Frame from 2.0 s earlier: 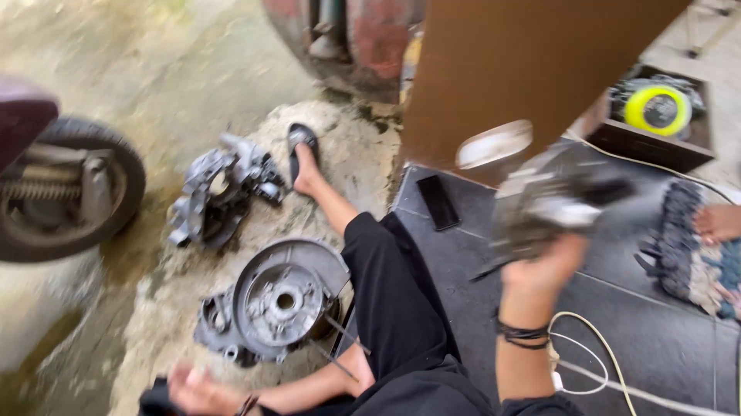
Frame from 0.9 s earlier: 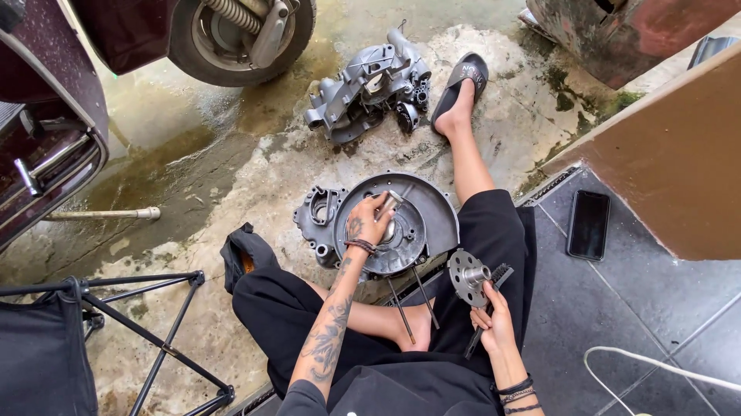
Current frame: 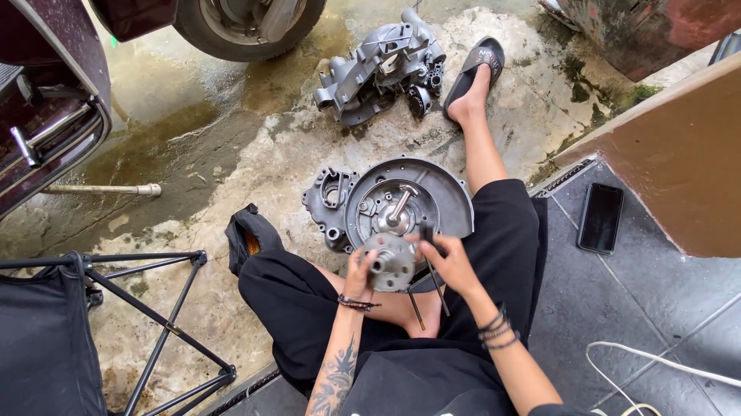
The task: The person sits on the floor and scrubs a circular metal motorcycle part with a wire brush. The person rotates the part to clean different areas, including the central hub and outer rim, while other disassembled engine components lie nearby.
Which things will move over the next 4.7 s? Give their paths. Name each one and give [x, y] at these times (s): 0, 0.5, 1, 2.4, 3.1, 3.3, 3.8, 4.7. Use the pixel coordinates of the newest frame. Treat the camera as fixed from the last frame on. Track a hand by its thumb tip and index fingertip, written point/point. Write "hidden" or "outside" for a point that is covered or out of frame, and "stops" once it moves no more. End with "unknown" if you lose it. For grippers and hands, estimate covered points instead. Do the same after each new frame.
perforated round metal plate with hub: [388, 262] [352, 269] [371, 255] [395, 225] [419, 242] [422, 244] [421, 247] [429, 257]
black wire brush: [433, 261] [448, 216] hidden [451, 241] [469, 244] [479, 239] [478, 237] [467, 255]
small shiny metal disc with shaft: [396, 217] [399, 197] [615, 310] hidden hidden hidden hidden hidden
left hand: [377, 243]/[370, 241] [341, 248]/[341, 250] [359, 242]/[359, 241] [379, 232]/[376, 225] [409, 247]/[415, 228] [407, 250]/[415, 232] [407, 251]/[413, 234] [422, 250]/[427, 235]
right hand: [410, 241]/[414, 254] [412, 208]/[413, 196] [613, 316]/[634, 323] [448, 239]/[441, 231] [456, 240]/[461, 235] [470, 233]/[471, 230] [472, 232]/[476, 231] [455, 250]/[459, 248]

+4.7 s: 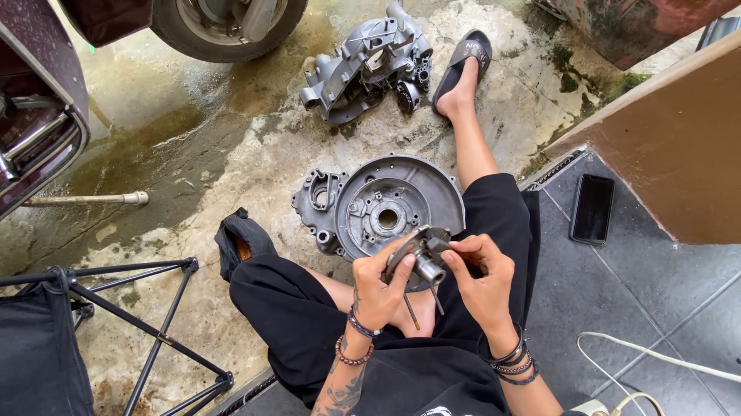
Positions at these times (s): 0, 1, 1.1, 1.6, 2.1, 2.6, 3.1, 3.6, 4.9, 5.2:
perforated round metal plate with hub: [419, 258] [423, 261] [419, 261] [400, 208] [398, 239] [410, 249] [427, 255] [426, 253] [432, 248] [427, 254]
black wire brush: [459, 253] [511, 227] [510, 216] [512, 242] [533, 262] [489, 286] [511, 269] [511, 276] [527, 274] [543, 273]
left hand: [412, 251]/[417, 235] [414, 258]/[421, 237] [402, 256]/[405, 243] [371, 223]/[377, 188] [399, 284]/[375, 213] [441, 287]/[385, 225] [377, 268]/[413, 220] [375, 263]/[412, 216] [398, 250]/[427, 232] [392, 246]/[414, 239]
right hand: [446, 249]/[450, 246] [457, 231]/[485, 224] [500, 212]/[506, 212] [520, 236]/[526, 228] [549, 256]/[513, 242] [493, 272]/[477, 278] [523, 254]/[503, 257] [525, 262]/[507, 269] [522, 258]/[507, 265] [538, 253]/[522, 257]

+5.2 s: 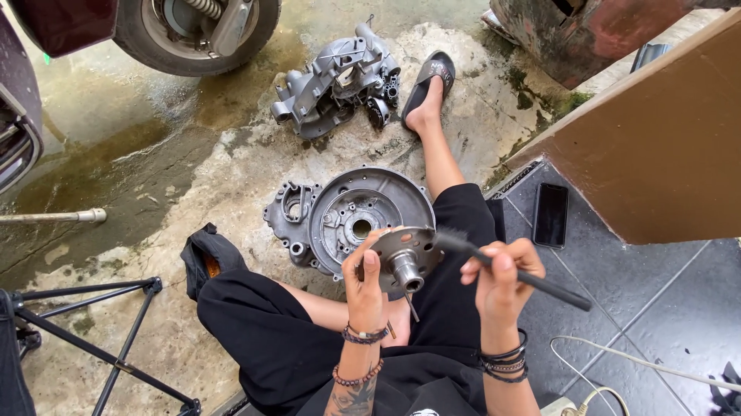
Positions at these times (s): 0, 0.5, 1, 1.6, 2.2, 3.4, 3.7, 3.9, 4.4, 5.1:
perforated round metal plate with hub: [402, 258] [400, 258] [403, 259] [403, 260] [387, 257] [390, 254] [377, 261] [380, 251] [384, 254] [386, 259]
black wire brush: [509, 270] [493, 304] [449, 287] [441, 286] [465, 275] [424, 292] [411, 327] [444, 300] [412, 320] [432, 287]
left hand: [367, 251]/[389, 244] [366, 250]/[405, 241] [376, 256]/[406, 246] [381, 260]/[401, 252] [344, 257]/[347, 249] [353, 265]/[354, 245] [332, 263]/[334, 245] [336, 259]/[338, 240] [343, 264]/[346, 242] [347, 261]/[368, 241]
right hand: [504, 252]/[489, 257] [477, 313]/[480, 284] [446, 294]/[449, 289] [439, 296]/[443, 291] [473, 280]/[474, 265] [430, 305]/[425, 287] [408, 320]/[401, 311] [448, 300]/[436, 302] [412, 321]/[406, 331] [434, 296]/[426, 296]

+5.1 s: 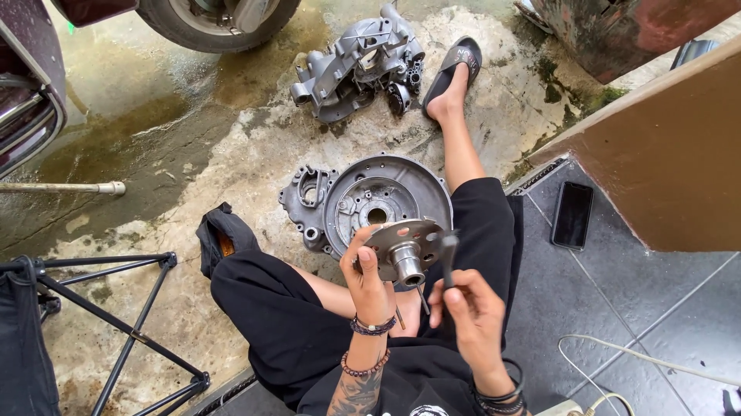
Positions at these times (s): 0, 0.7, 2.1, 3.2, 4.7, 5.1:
perforated round metal plate with hub: [403, 250] [397, 247] [410, 246] [429, 245] [411, 243] [414, 247]
black wire brush: [448, 281] [475, 296] [438, 293] [443, 280] [428, 297] [428, 293]
left hand: [363, 249]/[385, 230] [355, 247]/[358, 235] [377, 245]/[395, 237] [405, 248]/[432, 203] [372, 256]/[413, 199] [371, 258]/[422, 207]
right hand: [450, 291]/[441, 290] [467, 308]/[463, 308] [440, 300]/[435, 301] [448, 290]/[444, 278] [437, 305]/[429, 299] [429, 299]/[430, 301]

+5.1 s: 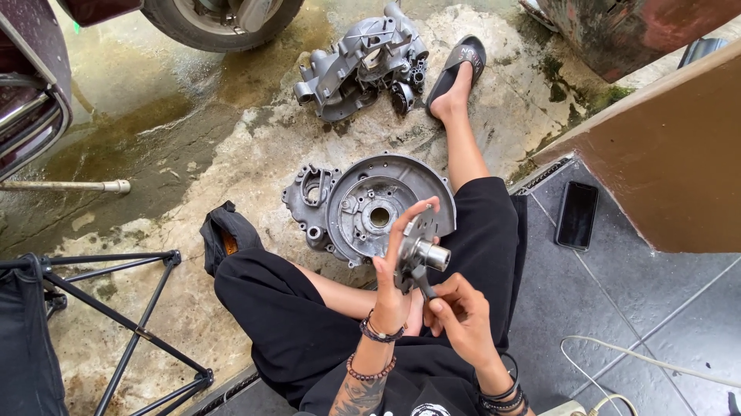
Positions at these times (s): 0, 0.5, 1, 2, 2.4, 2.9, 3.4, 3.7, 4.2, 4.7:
perforated round metal plate with hub: [417, 247] [421, 255] [420, 256] [431, 264] [440, 269] stops
black wire brush: [431, 294] [437, 308] [465, 290] [477, 250] [474, 262] [476, 273] [487, 261] [480, 267] [485, 261] [470, 271]
left hand: [374, 258]/[425, 208] [368, 254]/[437, 218] [363, 257]/[439, 225] [403, 264]/[456, 234] [399, 268]/[465, 240] [409, 276]/[476, 246] [406, 272]/[474, 247] [407, 275]/[475, 246] [405, 271]/[471, 245] [404, 270]/[469, 243]
right hand: [432, 299]/[433, 301] [434, 310]/[438, 321] [463, 289]/[461, 294] [483, 249]/[482, 247] [478, 262]/[480, 257] [473, 274]/[488, 265] [490, 264]/[506, 261] [483, 268]/[497, 263] [488, 264]/[504, 262] [470, 271]/[485, 268]

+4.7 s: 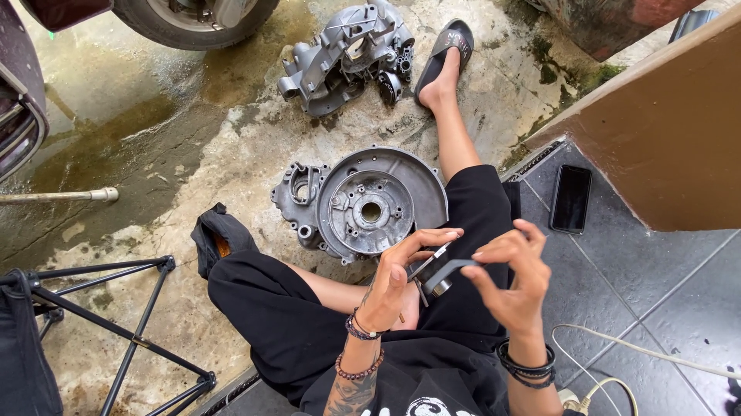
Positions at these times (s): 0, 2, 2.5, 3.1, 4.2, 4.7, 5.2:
perforated round metal plate with hub: [428, 267] [435, 232] [437, 235] [444, 230] [409, 249] stops
black wire brush: [461, 265] [493, 232] [494, 234] [507, 240] [457, 263] [460, 258] [456, 262]
right hand: [461, 265]/[476, 261] [459, 228]/[459, 239] [462, 231]/[461, 237] [477, 235]/[472, 235] [460, 269]/[456, 263] [469, 262]/[463, 259] [462, 262]/[454, 258]

